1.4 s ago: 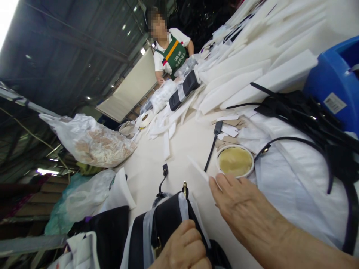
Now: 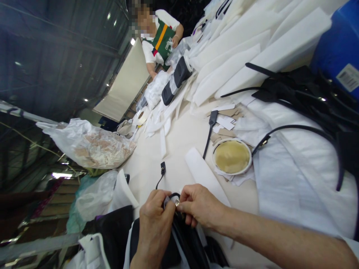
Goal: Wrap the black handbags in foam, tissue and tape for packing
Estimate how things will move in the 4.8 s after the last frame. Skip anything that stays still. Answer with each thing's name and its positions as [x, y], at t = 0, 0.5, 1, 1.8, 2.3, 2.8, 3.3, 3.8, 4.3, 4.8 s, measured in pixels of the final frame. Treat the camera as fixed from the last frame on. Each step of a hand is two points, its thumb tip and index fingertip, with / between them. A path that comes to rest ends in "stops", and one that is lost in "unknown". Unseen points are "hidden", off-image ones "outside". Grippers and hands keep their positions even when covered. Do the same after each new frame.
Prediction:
black handbag with gold clasp: [168, 243] [169, 246] [172, 246] [164, 242] [162, 244] [165, 244] [161, 246] stops
left hand: [168, 200]/[173, 198] [171, 203]/[181, 196] [174, 198]/[181, 204] [166, 196]/[173, 199] [163, 196]/[171, 195] stops
right hand: [178, 206]/[179, 203] [182, 201]/[182, 202] [183, 206]/[183, 207] [177, 207]/[171, 214] [178, 213]/[169, 211] [173, 202]/[170, 203] [175, 210]/[169, 206] [174, 211]/[167, 208] [173, 207]/[168, 212] [174, 208]/[166, 214]

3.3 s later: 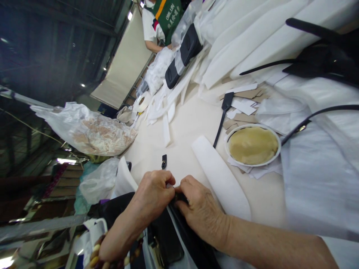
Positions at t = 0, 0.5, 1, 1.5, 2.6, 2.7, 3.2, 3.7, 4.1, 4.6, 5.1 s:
black handbag with gold clasp: [169, 239] [168, 237] [168, 237] [169, 237] [167, 253] [168, 254] [165, 254] [166, 256] [161, 254] [165, 250] [164, 250]
white foam strip: [222, 181] [222, 181] [222, 181] [222, 181] [216, 196] [210, 211] [223, 261] [203, 249] [192, 239] [219, 251] [214, 248]
left hand: [168, 187]/[175, 188] [167, 187]/[175, 187] [167, 187]/[175, 187] [169, 187]/[177, 186] [168, 189]/[174, 181] [168, 189]/[174, 184] [167, 189]/[171, 189] [170, 191]/[169, 194] [171, 192]/[170, 193] stops
right hand: [182, 201]/[176, 197] [181, 202]/[174, 198] [180, 197]/[175, 202] [181, 198]/[173, 204] [196, 163]/[197, 141] [192, 145]/[193, 142] [207, 215]/[209, 220] [176, 204]/[173, 201] [177, 212]/[183, 186] [200, 232]/[194, 222] unknown

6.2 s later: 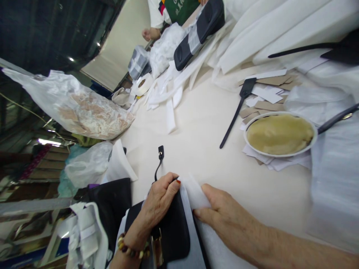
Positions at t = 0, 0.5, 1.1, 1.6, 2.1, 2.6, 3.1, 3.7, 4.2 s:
black handbag with gold clasp: [165, 238] [171, 259] outside outside outside outside outside outside outside
white foam strip: [212, 235] outside outside [216, 261] [215, 253] outside outside outside outside
left hand: [179, 178]/[181, 184] [193, 179]/[187, 187] [194, 182]/[183, 190] [190, 184]/[177, 193] [201, 189]/[189, 188] [196, 189]/[187, 194] [194, 190]/[186, 194] [193, 189]/[184, 195] [191, 193]/[195, 189]
right hand: [200, 209]/[195, 207] [200, 212]/[197, 206] outside outside outside/[214, 244] outside/[210, 263] outside outside/[217, 249] outside/[210, 244]

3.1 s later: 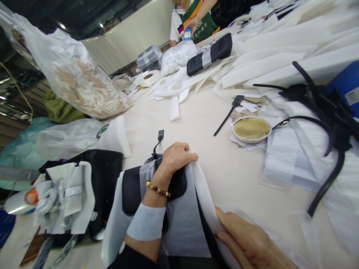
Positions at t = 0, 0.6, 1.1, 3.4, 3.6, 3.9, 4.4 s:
black handbag with gold clasp: [163, 213] [163, 212] [160, 211] [153, 200] [152, 201] [152, 204] [150, 207]
white foam strip: [209, 209] [210, 213] [206, 205] [187, 167] stops
translucent white tissue strip: [272, 233] [272, 233] [272, 233] [248, 213] [247, 215] [241, 212] [227, 190]
left hand: [195, 157]/[189, 159] [195, 155]/[187, 159] [193, 158]/[195, 157] [200, 209]/[200, 215] [200, 210]/[201, 216] [200, 209]/[201, 218] [205, 207]/[196, 217]
right hand: [223, 234]/[202, 218] [225, 231]/[209, 191] [223, 233]/[204, 189] unknown

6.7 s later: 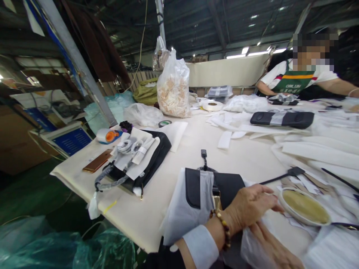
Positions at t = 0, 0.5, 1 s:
translucent white tissue strip: [252, 248] [235, 236] [225, 230]
left hand: [275, 198]/[280, 196] [213, 213]/[214, 213] [212, 205]/[217, 213]
right hand: [241, 229]/[241, 222] [257, 236]/[228, 208] [247, 231]/[222, 206]

